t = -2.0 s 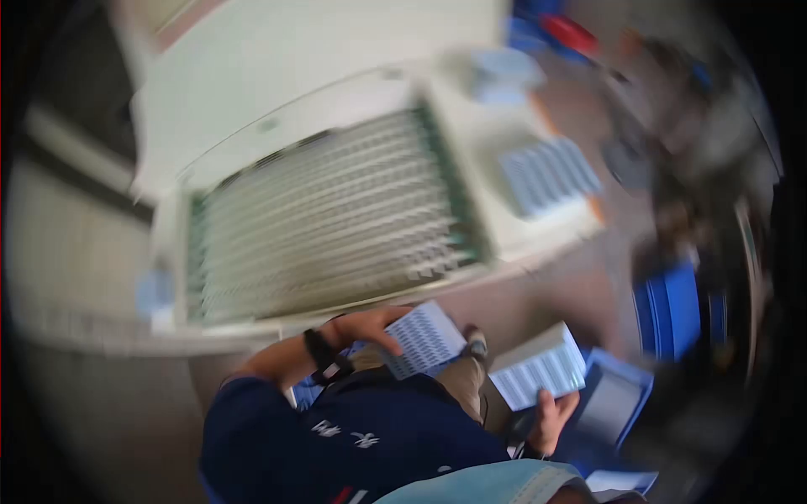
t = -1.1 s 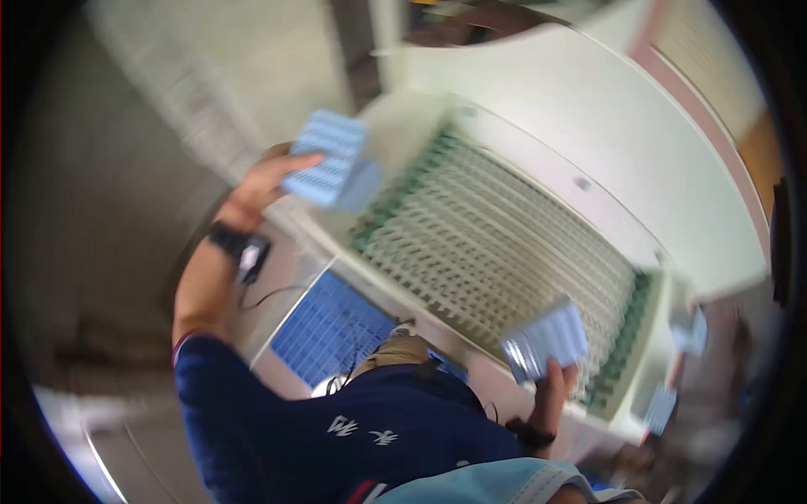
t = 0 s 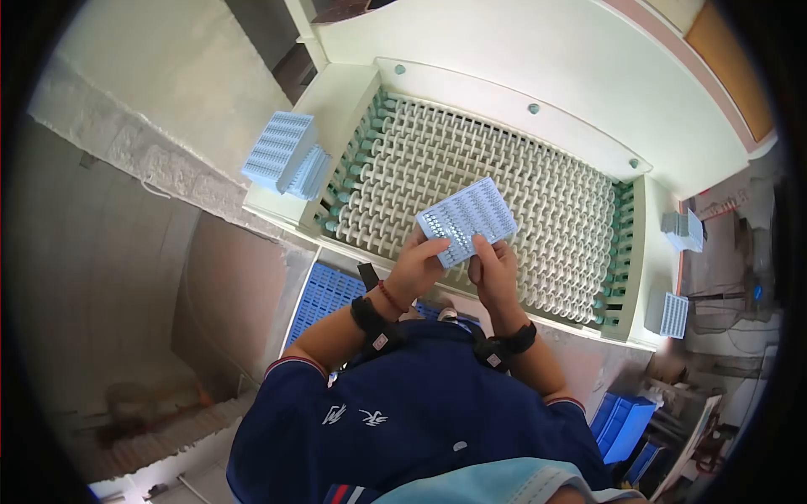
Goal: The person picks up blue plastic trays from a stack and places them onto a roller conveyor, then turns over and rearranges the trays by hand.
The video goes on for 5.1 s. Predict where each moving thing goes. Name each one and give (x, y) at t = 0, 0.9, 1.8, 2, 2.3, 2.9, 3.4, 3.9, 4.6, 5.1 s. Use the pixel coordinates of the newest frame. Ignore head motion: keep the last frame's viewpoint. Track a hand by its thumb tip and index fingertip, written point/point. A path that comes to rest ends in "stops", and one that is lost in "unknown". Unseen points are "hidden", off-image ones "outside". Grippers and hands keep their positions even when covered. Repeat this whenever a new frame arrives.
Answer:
stack of blue plastic trays: (467, 222) (357, 266) (368, 236) (377, 237) (410, 232) (405, 242) (366, 252) (374, 249) (391, 247) (426, 244)
blue plastic tray: hidden (386, 170) (381, 131) stops
blue plastic tray: hidden hidden (426, 162) (436, 147) stops
blue plastic tray: hidden hidden hidden (497, 196) (497, 157) stops
blue plastic tray: hidden hidden hidden hidden hidden (577, 224) (568, 187) stops
blue plastic tray: hidden hidden hidden hidden hidden hidden (386, 205) (410, 128) stops
blue plastic tray: hidden hidden hidden hidden hidden hidden hidden hidden (530, 222) (532, 154)
left hand: (443, 241)/(453, 211) (332, 261)/(351, 250) (344, 230)/(359, 223) (352, 231)/(366, 223) (386, 226)/(397, 218) (379, 236)/(391, 226) (341, 248)/(354, 238) (351, 245)/(362, 236) (365, 243)/(378, 233) (403, 237)/(416, 228)
right hand: (481, 241)/(472, 243) (435, 206)/(431, 212) (493, 207)/(490, 213) (540, 215)/(536, 219) (484, 234)/(485, 234) (587, 241)/(597, 241) (419, 218)/(420, 227) (412, 245)/(414, 250) (552, 232)/(553, 235) (505, 254)/(499, 256)

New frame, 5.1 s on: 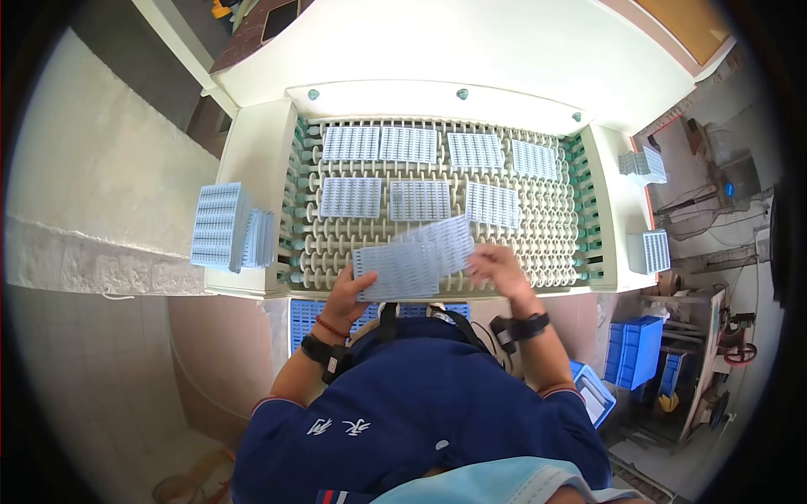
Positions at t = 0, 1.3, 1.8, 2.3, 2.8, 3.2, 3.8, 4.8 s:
stack of blue plastic trays: (396, 272) (336, 314) (340, 292) (368, 280) (369, 283) (369, 285) (323, 317) (358, 287)
blue plastic tray: (436, 246) (513, 180) stops
blue plastic tray: hidden (296, 251) (318, 220) stops
blue plastic tray: hidden hidden (383, 236) (387, 158) stops
blue plastic tray: hidden hidden hidden (403, 260) (454, 150) stops
blue plastic tray: hidden hidden hidden hidden (538, 219) (505, 205) stops
blue plastic tray: hidden hidden hidden hidden hidden hidden (311, 259) (325, 220)
left hand: (372, 274)/(381, 258) (310, 323)/(317, 306) (317, 299)/(324, 283) (353, 285)/(357, 267) (340, 293)/(353, 272) (346, 295)/(354, 277) (300, 333)/(306, 310) (336, 295)/(344, 278)
right hand: (476, 257)/(472, 260) (368, 246)/(372, 254) (426, 237)/(428, 242) (453, 257)/(451, 260) (564, 222)/(560, 225) (451, 266)/(450, 262) (367, 255)/(369, 259) (496, 250)/(506, 244)

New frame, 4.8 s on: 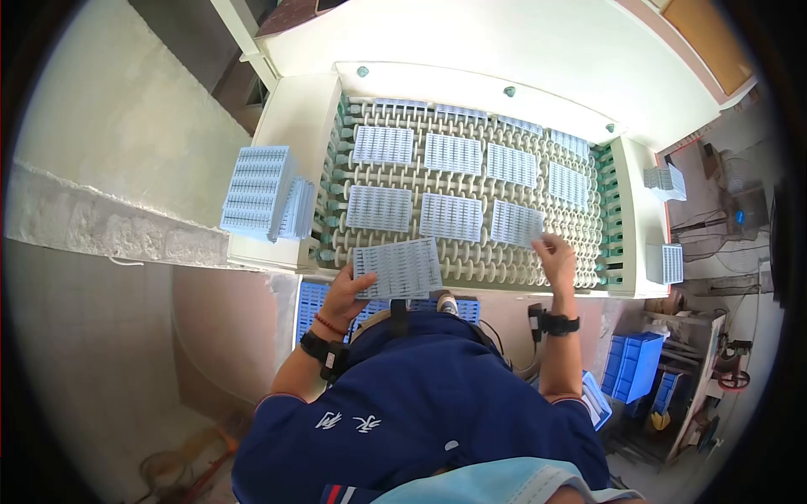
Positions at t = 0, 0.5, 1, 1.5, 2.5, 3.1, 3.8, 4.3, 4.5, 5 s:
stack of blue plastic trays: (396, 268) (410, 270) (411, 267) (364, 303) (409, 272) (418, 272) (339, 313) (347, 307) (347, 306) (358, 299)
blue plastic tray: (517, 224) (510, 147) stops
blue plastic tray: hidden (559, 219) (563, 167) stops
blue plastic tray: hidden hidden hidden (366, 241) (379, 197) stops
blue plastic tray: hidden hidden hidden hidden (519, 236) (514, 164) stops
blue plastic tray: hidden hidden hidden hidden hidden hidden (391, 248) (390, 234) (390, 234) (405, 223)
blue plastic tray: hidden hidden hidden hidden hidden hidden hidden (436, 233) (478, 238) (487, 211)
left hand: (373, 274)/(381, 258) (378, 270)/(395, 253) (386, 277)/(392, 257) (336, 304)/(349, 287) (382, 269)/(394, 255) (393, 277)/(399, 261) (315, 316)/(324, 295) (324, 309)/(333, 291) (326, 308)/(334, 289) (336, 301)/(345, 281)
right hand: (531, 244)/(539, 240) (578, 239)/(573, 239) (498, 257)/(504, 248) (413, 247)/(414, 253) (546, 248)/(542, 250) (536, 256)/(536, 252) (443, 251)/(441, 257) (471, 248)/(468, 254) (504, 253)/(506, 256) (428, 236)/(416, 215)

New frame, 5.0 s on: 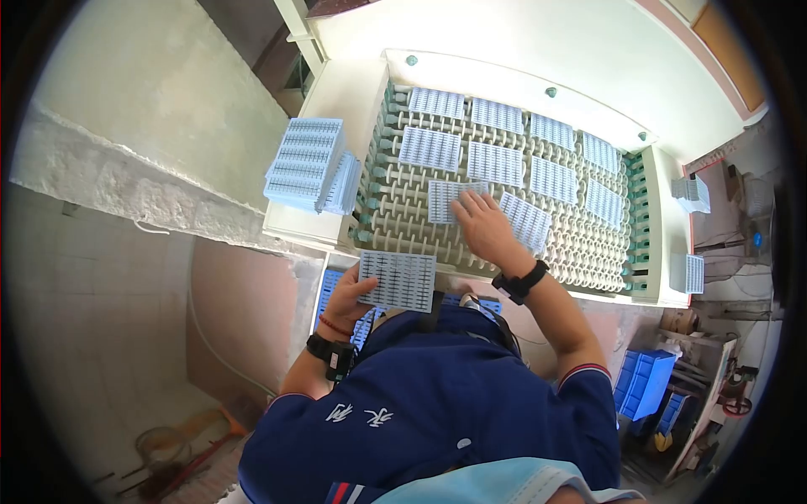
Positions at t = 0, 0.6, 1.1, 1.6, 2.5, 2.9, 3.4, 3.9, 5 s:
stack of blue plastic trays: (396, 280) (408, 256) (460, 261) (478, 279) (392, 267) (404, 258) (430, 235) (433, 243) (420, 241)
blue plastic tray: (456, 202) (431, 255) (472, 255) (491, 276) (430, 184) (433, 167) stops
blue plastic tray: (526, 220) (526, 220) (526, 220) (526, 220) (526, 220) (496, 185) (514, 156) stops
blue plastic tray: hidden hidden hidden hidden hidden hidden (456, 212) (564, 160) (564, 160)
blue plastic tray: hidden hidden hidden hidden hidden hidden hidden (591, 201) (604, 180)
left hand: (373, 280)/(384, 261) (397, 254)/(407, 239) (454, 268)/(450, 240) (471, 286)/(460, 260) (378, 266)/(380, 251) (378, 255)/(390, 241) (415, 237)/(416, 220) (402, 236)/(416, 224) (396, 245)/(401, 229)
right hand: (468, 223)/(459, 202) (463, 248)/(452, 237) (476, 254)/(497, 211) (489, 276)/(493, 250) (472, 186)/(477, 181) (497, 213)/(508, 192) (489, 231)/(487, 235) (609, 214)/(606, 216) (463, 247)/(463, 253)

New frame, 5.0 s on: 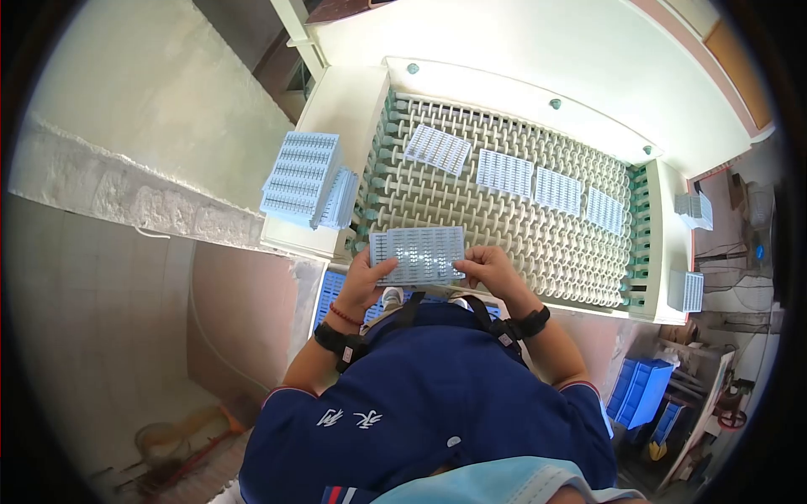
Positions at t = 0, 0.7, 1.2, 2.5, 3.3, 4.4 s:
stack of blue plastic trays: (416, 256) (405, 272) (437, 255) (440, 260) (388, 289) (433, 261)
blue plastic tray: hidden (498, 229) (510, 195) stops
blue plastic tray: hidden hidden (509, 236) (568, 198) stops
blue plastic tray: hidden hidden hidden (610, 235) (614, 169) (614, 169)
blue plastic tray: hidden hidden hidden hidden (426, 222) (445, 154)
left hand: (392, 260)/(397, 244) (378, 272)/(387, 255) (417, 258)/(423, 240) (416, 263)/(423, 248) (356, 288)/(372, 275) (410, 257)/(419, 250)
right hand: (458, 263)/(459, 268) (527, 242)/(529, 245) (537, 254)/(532, 259) (622, 251)/(630, 248) (458, 234)/(456, 240) (552, 253)/(560, 247)

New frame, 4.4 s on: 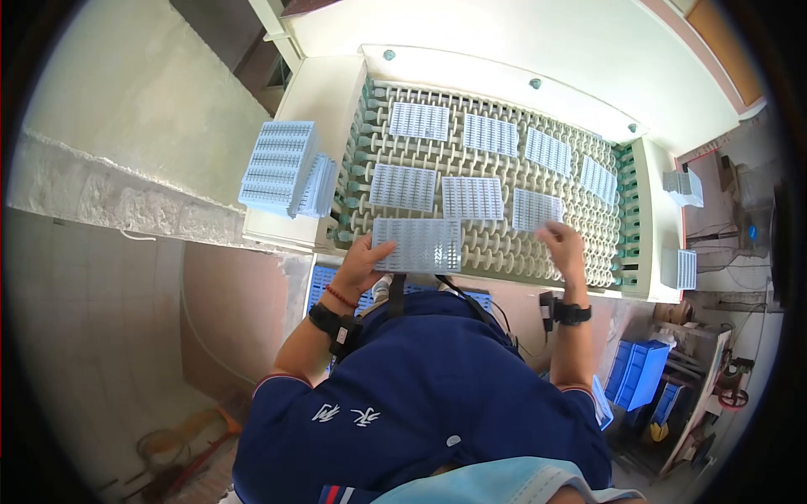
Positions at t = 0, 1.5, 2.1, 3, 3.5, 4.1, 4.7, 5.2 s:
small bunch of blue trays: (686, 270) (686, 270) (686, 270) (676, 280) (579, 242) (420, 238) (435, 237) (415, 249)
blue plastic tray: (537, 210) (551, 164) stops
blue plastic tray: hidden (411, 222) (415, 203) (422, 161) stops
blue plastic tray: hidden (477, 225) (502, 192) stops
blue plastic tray: hidden hidden hidden hidden hidden (516, 213) (539, 177) (539, 177)
blue plastic tray: hidden hidden hidden hidden hidden hidden (484, 232) (590, 199)
left hand: (392, 242)/(402, 235) (415, 262)/(423, 224) (415, 252)/(421, 212) (546, 272)/(559, 240) (519, 231)/(537, 229) (398, 240)/(417, 226) (422, 246)/(429, 228) (395, 260)/(403, 240)
right hand: (539, 233)/(547, 227) (488, 247)/(498, 222) (647, 256)/(681, 242) (685, 303)/(680, 299) (613, 264)/(601, 255) (547, 220)/(543, 214) (507, 244)/(503, 242) (589, 214)/(597, 208)

